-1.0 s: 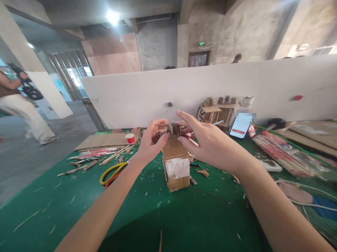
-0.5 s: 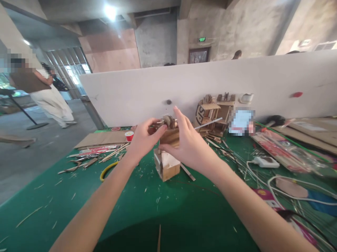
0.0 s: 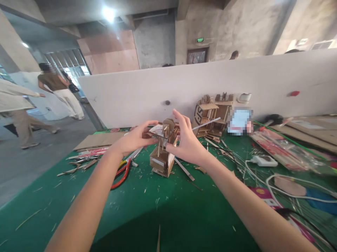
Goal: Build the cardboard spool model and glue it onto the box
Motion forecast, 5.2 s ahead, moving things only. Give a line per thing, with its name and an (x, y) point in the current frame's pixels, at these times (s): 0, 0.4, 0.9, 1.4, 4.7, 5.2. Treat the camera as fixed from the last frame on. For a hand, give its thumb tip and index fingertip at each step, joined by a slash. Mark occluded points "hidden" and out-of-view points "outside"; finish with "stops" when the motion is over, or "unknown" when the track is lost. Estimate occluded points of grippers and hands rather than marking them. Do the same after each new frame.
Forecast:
cardboard spool tower model: (164, 148) (163, 144) (161, 145) (160, 135) (150, 138) (149, 136)
thin red string: (193, 185) (158, 180) (147, 180) hidden (172, 168) (172, 168)
left hand: (160, 140)/(160, 124) (137, 116)/(136, 122) (163, 113)/(162, 123) (178, 159)/(179, 157) (149, 142)/(137, 122) (144, 126)/(138, 113)
right hand: (169, 144)/(173, 111) (167, 147)/(163, 116) (157, 145)/(161, 117) (159, 143)/(162, 120) unknown

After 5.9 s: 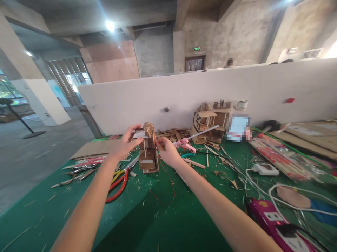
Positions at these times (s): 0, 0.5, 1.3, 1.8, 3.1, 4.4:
thin red string: (170, 178) (170, 179) (169, 179) (171, 183) (171, 185) (175, 189)
left hand: (143, 137)/(141, 126) (143, 139)/(142, 127) (140, 138)/(140, 127) (140, 139)/(140, 128) (141, 140)/(139, 128) (147, 155)/(150, 144)
right hand: (156, 144)/(156, 145) (157, 143)/(155, 144) (160, 148)/(158, 149) (162, 151)/(160, 153) (162, 160)/(160, 162) (157, 157)/(158, 143)

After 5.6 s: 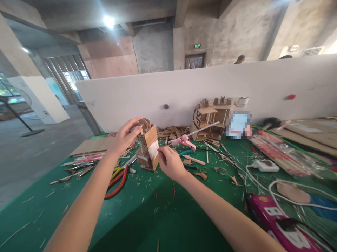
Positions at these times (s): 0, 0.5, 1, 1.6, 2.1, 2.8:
cardboard spool tower model: (148, 146) (148, 146) (144, 144) (139, 142) (149, 141) (148, 142)
thin red string: (174, 186) (174, 187) (163, 166) stops
right hand: (161, 154)/(156, 152) (159, 155)/(155, 153) (166, 141)/(167, 137) (187, 181)/(185, 170) (193, 173)/(188, 165) (197, 176)/(193, 166)

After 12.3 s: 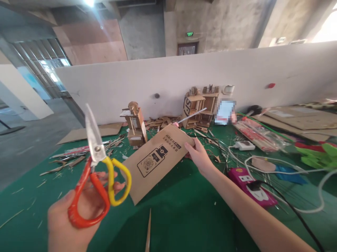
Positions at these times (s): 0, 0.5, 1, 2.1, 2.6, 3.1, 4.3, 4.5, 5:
printed cardboard sheet: (154, 162) (161, 165) (150, 165) (157, 164) (157, 166) (157, 166) (138, 145) (135, 142) (134, 138)
red and yellow scissors: (99, 168) (147, 146) (179, 148) (207, 139) (205, 138) (191, 142) (185, 143) (184, 143) (185, 149)
left hand: (81, 181)/(101, 174) (144, 150)/(147, 147) (178, 175)/(175, 164) (152, 164)/(147, 164) (112, 208)/(114, 208) (121, 158)/(120, 155) (119, 142)/(113, 143) (116, 140)/(109, 141) (112, 139)/(105, 139)
right hand: (185, 143)/(186, 142) (190, 138)/(185, 140) (177, 174)/(168, 157) (201, 133)/(201, 143) (195, 136)/(199, 140) (183, 147)/(189, 143) unknown

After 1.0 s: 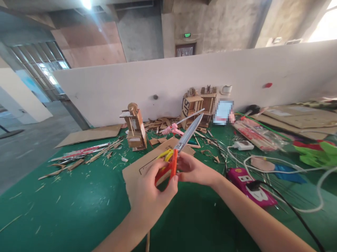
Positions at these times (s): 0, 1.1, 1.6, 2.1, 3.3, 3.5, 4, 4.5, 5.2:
printed cardboard sheet: (147, 168) (156, 166) (156, 168) (156, 168) (136, 147) (133, 144) (132, 141) (136, 133) (131, 136)
red and yellow scissors: (176, 150) (204, 140) (202, 139) (189, 143) (183, 144) (182, 145) (183, 151) (188, 151) (186, 152)
left hand: (176, 177)/(173, 166) (151, 167)/(145, 167) (110, 212)/(112, 212) (119, 161)/(118, 158) (117, 144)/(111, 146) (114, 143)/(107, 144) (110, 142)/(103, 142) (124, 127)/(118, 132) (130, 124)/(127, 123)
right hand: (175, 176)/(166, 160) (199, 134)/(199, 144) (193, 137)/(197, 141) (181, 148)/(187, 144) unknown

